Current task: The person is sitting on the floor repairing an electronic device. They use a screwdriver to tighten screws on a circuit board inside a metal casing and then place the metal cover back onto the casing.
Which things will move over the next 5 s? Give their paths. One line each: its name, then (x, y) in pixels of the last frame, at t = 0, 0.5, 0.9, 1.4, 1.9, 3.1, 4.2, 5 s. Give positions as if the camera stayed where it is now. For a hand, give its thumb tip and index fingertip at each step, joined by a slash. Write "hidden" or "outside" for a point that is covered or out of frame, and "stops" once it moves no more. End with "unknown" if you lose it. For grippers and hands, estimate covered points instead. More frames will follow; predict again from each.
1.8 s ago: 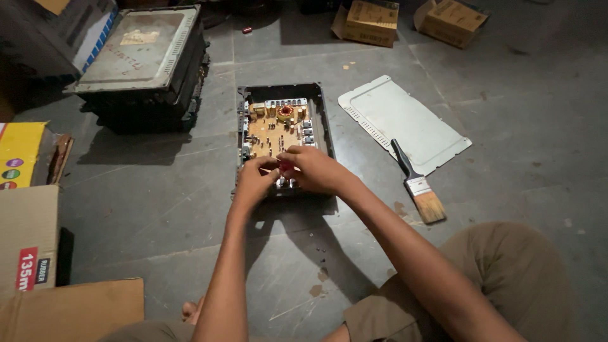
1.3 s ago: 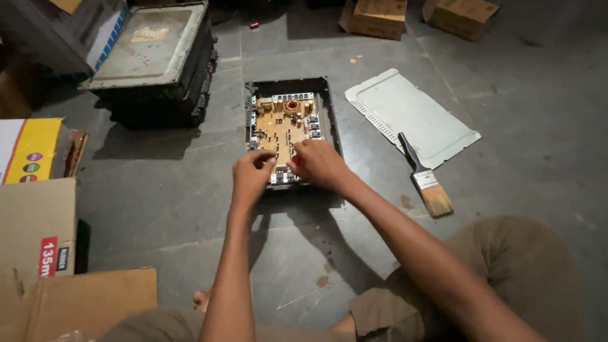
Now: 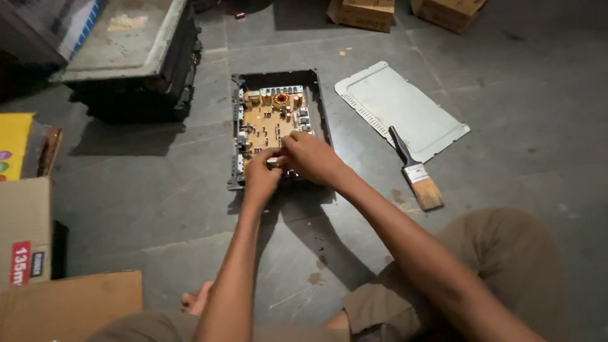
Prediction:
left hand: (284, 167)/(285, 152) (283, 167)/(276, 149) (289, 167)/(270, 145) (281, 168)/(268, 144) (283, 169)/(278, 151) (286, 174)/(288, 159) (292, 173)/(287, 165) (288, 175)/(289, 164)
right hand: (283, 161)/(290, 149) (292, 164)/(289, 158) (277, 161)/(290, 153) (280, 170)/(287, 159) (285, 167)/(281, 151) (288, 166)/(295, 151) (287, 175)/(286, 154) (286, 179)/(277, 157)

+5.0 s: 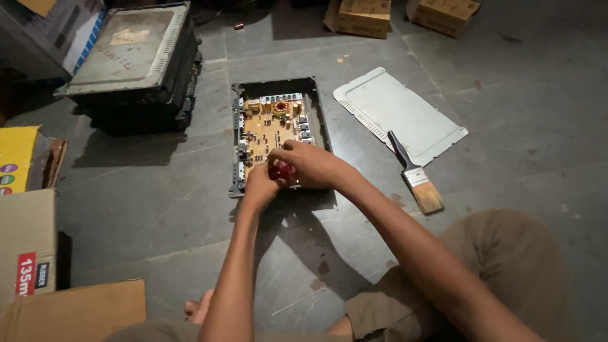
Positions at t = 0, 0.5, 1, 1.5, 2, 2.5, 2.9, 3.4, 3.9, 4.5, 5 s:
right hand: (282, 184)/(272, 162) (285, 180)/(291, 162) (284, 170)/(286, 159) (289, 169)/(281, 161) (289, 174)/(288, 161) (289, 169)/(293, 159) (285, 168)/(285, 163) (286, 169)/(287, 160) (286, 171)/(285, 159) (284, 172)/(285, 158) (281, 172)/(288, 156)

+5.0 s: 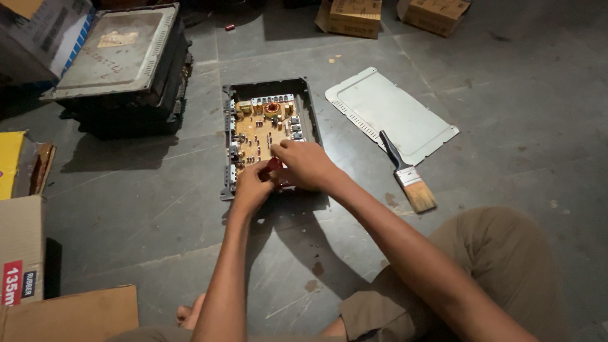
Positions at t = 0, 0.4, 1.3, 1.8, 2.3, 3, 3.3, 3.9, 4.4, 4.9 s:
right hand: (274, 175)/(280, 159) (276, 176)/(284, 162) (276, 179)/(267, 156) (278, 168)/(273, 156) (283, 170)/(274, 160) (281, 169)/(278, 161) (279, 174)/(279, 164) (273, 175)/(280, 160) (277, 175)/(290, 162) (277, 183)/(285, 167)

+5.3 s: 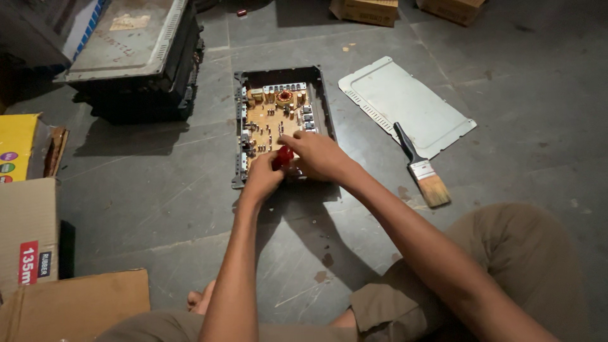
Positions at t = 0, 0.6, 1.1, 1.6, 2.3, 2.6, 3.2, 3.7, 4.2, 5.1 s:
red-handled screwdriver: (283, 156) (284, 155) (284, 155) (284, 157) (286, 155) (286, 149) (299, 146) (295, 156) (304, 148) (304, 149)
black casing with circuit board: (284, 124) (284, 124) (284, 124) (284, 124) (284, 124) (284, 124) (284, 124) (292, 127) stops
left hand: (283, 169)/(288, 157) (289, 167)/(291, 158) (291, 167)/(293, 160) (288, 164)/(290, 154) (279, 167)/(286, 148) (239, 145)/(234, 135) (238, 168)/(231, 169) (249, 157)/(248, 159) (317, 224)/(317, 213) (332, 222)/(330, 219)
right hand: (291, 166)/(284, 143) (293, 156)/(280, 148) (292, 160)/(283, 149) (288, 162)/(289, 154) (285, 161)/(296, 150) (289, 162)/(288, 145) (298, 141)/(303, 138) (296, 146)/(306, 149) (308, 137)/(310, 143) (307, 136)/(312, 142)

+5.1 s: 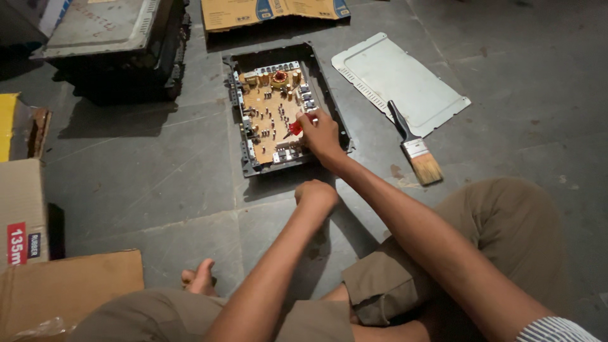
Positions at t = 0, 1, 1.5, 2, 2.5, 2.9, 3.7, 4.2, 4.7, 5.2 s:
red-handled screwdriver: (295, 127) (286, 128) (289, 121) (289, 119) (289, 120) (288, 119) (283, 129) (282, 135) (279, 139) (273, 137)
left hand: (325, 201)/(323, 198) (264, 137)/(260, 137) (268, 137)/(265, 133) (269, 133)/(271, 132) (268, 134)/(272, 133) (268, 132)/(271, 134) (273, 150)/(274, 141) (271, 153)/(270, 144) (270, 156)/(269, 149) (269, 147)/(269, 135)
right hand: (298, 113)/(304, 120) (290, 116)/(289, 123) (294, 108)/(294, 117) (294, 108)/(294, 116) (294, 108)/(293, 115) (294, 108)/(292, 114) (280, 121)/(282, 118) (277, 130)/(283, 126) (274, 135)/(281, 129) (267, 145)/(279, 135)

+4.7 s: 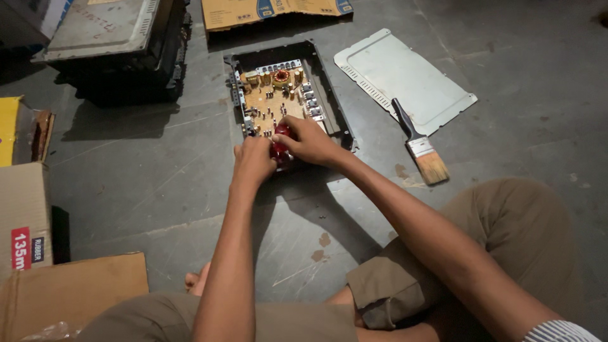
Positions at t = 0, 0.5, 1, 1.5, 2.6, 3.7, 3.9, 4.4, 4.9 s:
red-handled screwdriver: (280, 143) (274, 140) (275, 141) (273, 145) (272, 143) (280, 140) (274, 144) (269, 148) (268, 147)
left hand: (271, 160)/(271, 152) (271, 150)/(270, 138) (273, 153)/(272, 138) (278, 156)/(271, 132) (274, 155)/(265, 136) (278, 156)/(279, 142) (281, 157)/(278, 148) stops
right hand: (275, 138)/(282, 132) (268, 149)/(280, 139) (276, 147)/(273, 135) (275, 152)/(276, 137) (274, 149)/(274, 136) (275, 149)/(287, 134) (272, 151)/(270, 142) (269, 151)/(278, 138) (268, 153)/(273, 141)

